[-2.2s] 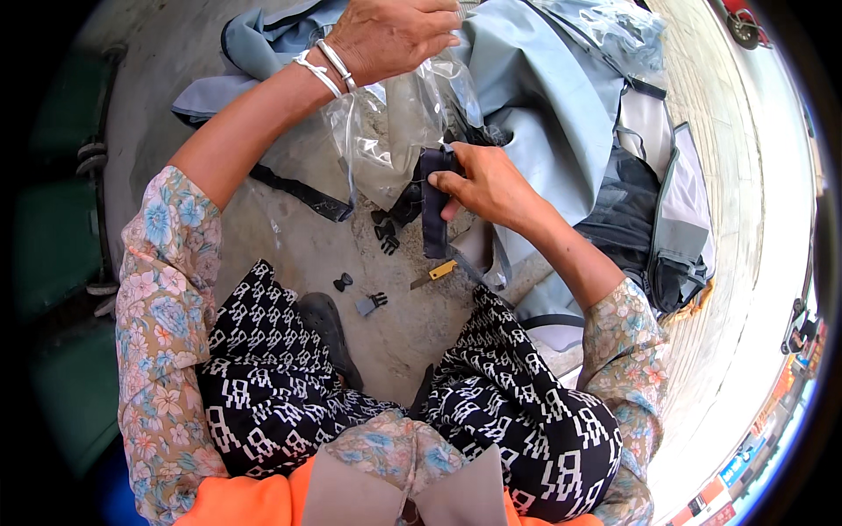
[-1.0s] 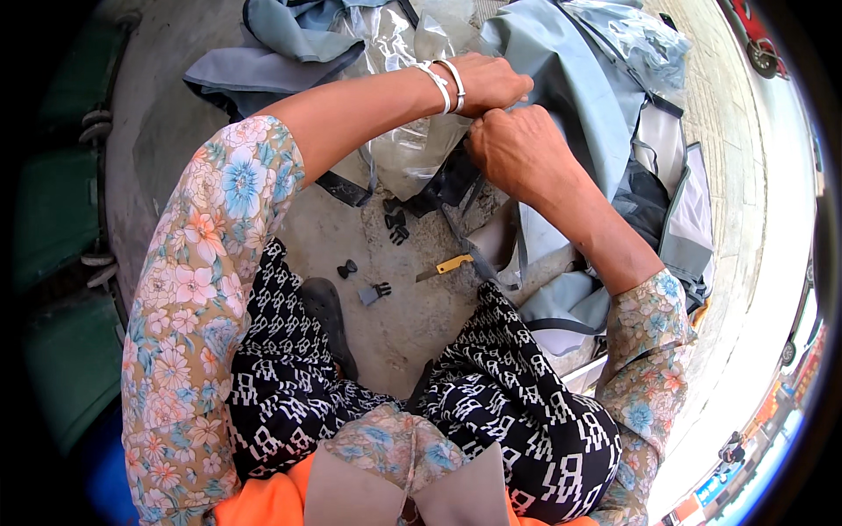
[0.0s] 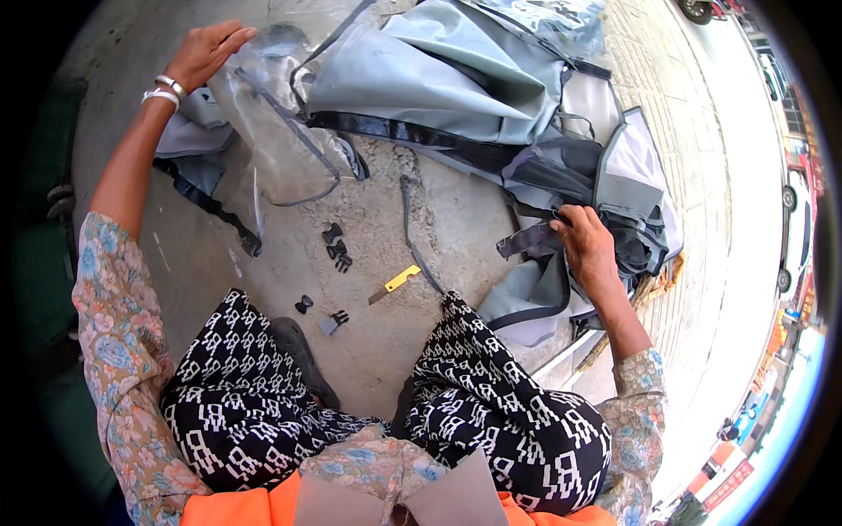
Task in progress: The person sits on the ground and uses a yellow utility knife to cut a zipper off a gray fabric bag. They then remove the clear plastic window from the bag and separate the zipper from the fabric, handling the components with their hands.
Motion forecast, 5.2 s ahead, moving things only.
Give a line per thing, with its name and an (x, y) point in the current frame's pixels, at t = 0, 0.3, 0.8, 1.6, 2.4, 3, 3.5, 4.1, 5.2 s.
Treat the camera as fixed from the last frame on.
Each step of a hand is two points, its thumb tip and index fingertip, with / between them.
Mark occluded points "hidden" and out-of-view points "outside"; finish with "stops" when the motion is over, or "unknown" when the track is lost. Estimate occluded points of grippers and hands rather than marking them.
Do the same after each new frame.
gray fabric bag: (467, 92) (516, 99) (412, 93) stops
clear plastic window: (279, 125) (293, 126) (272, 142) (260, 138) (268, 146) (285, 117) (276, 118) (289, 118) (274, 95)
gray fabric panel with black trim: (195, 138) (203, 143) (141, 161) (141, 161) (141, 161) (141, 161) (141, 161) (141, 161) (160, 157)
left hand: (248, 30)/(231, 42) (255, 63)/(234, 69) (252, 95)/(247, 91) (279, 58)/(269, 56) (261, 78)/(245, 75) (353, 178)/(350, 176) (378, 137)/(361, 140) (377, 58)/(351, 63) (176, 14)/(166, 36)
right hand: (560, 225)/(565, 213) (588, 227)/(583, 216) (655, 152)/(651, 143) (300, 141)/(320, 134) (480, 208)/(474, 193) (372, 196)/(370, 179) (369, 151)/(374, 170) (350, 113)/(358, 144) (534, 151)/(531, 121)

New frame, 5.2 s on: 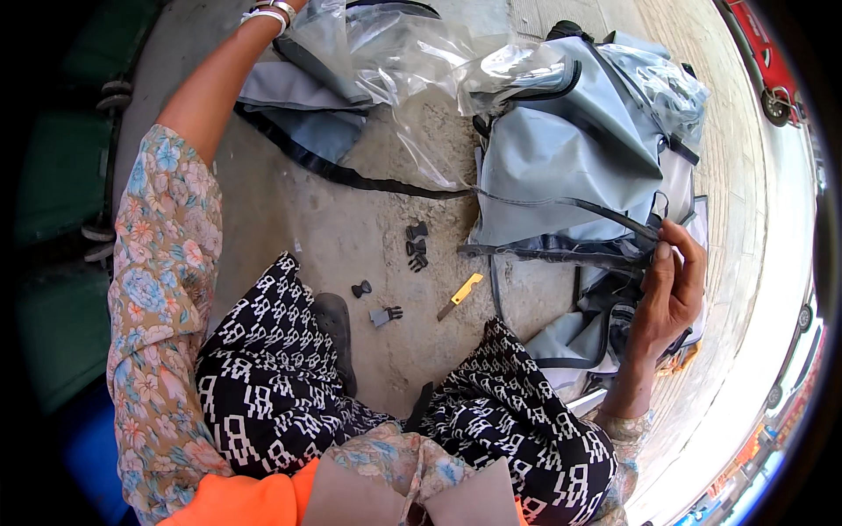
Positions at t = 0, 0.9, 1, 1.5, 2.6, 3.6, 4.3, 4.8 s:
clear plastic window: (414, 72) (438, 71) (433, 54) (371, 38) (387, 79) (385, 74) (390, 68) (387, 29)
gray fabric panel with black trim: (305, 92) (316, 87) (316, 81) (318, 114) (378, 170) (359, 187) (380, 190) (406, 178)
left hand: outside (485, 148)/(466, 142) (497, 115)/(480, 105) outside (505, 183)/(510, 177) (508, 135)/(485, 126) (516, 122)/(492, 111) (528, 75)/(493, 67)
right hand: (652, 244)/(659, 218) (473, 171)/(489, 189) (478, 143)/(491, 172) (562, 314)/(566, 330) (513, 198)/(522, 195) (498, 185)/(467, 173) (456, 175)/(460, 182) (485, 153)/(508, 172)

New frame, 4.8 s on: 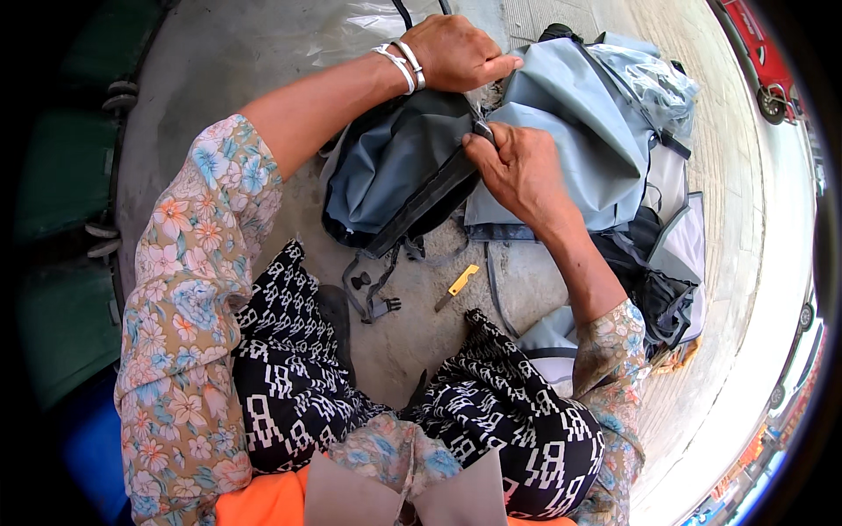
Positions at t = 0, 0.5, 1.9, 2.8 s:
gray fabric bag: (581, 138) (581, 138) (570, 133) (563, 175)
clear plastic window: (375, 33) (352, 82) (384, 89) (278, 102)
gray fabric panel with black trim: (395, 171) (472, 256) (437, 275) (517, 239)
left hand: (507, 71)/(475, 65) outside/(217, 18) (431, 116)/(418, 108) (182, 85)/(183, 85)
right hand: (467, 144)/(491, 161) (643, 302)/(650, 310) (476, 121)/(510, 122) (698, 183)/(701, 193)

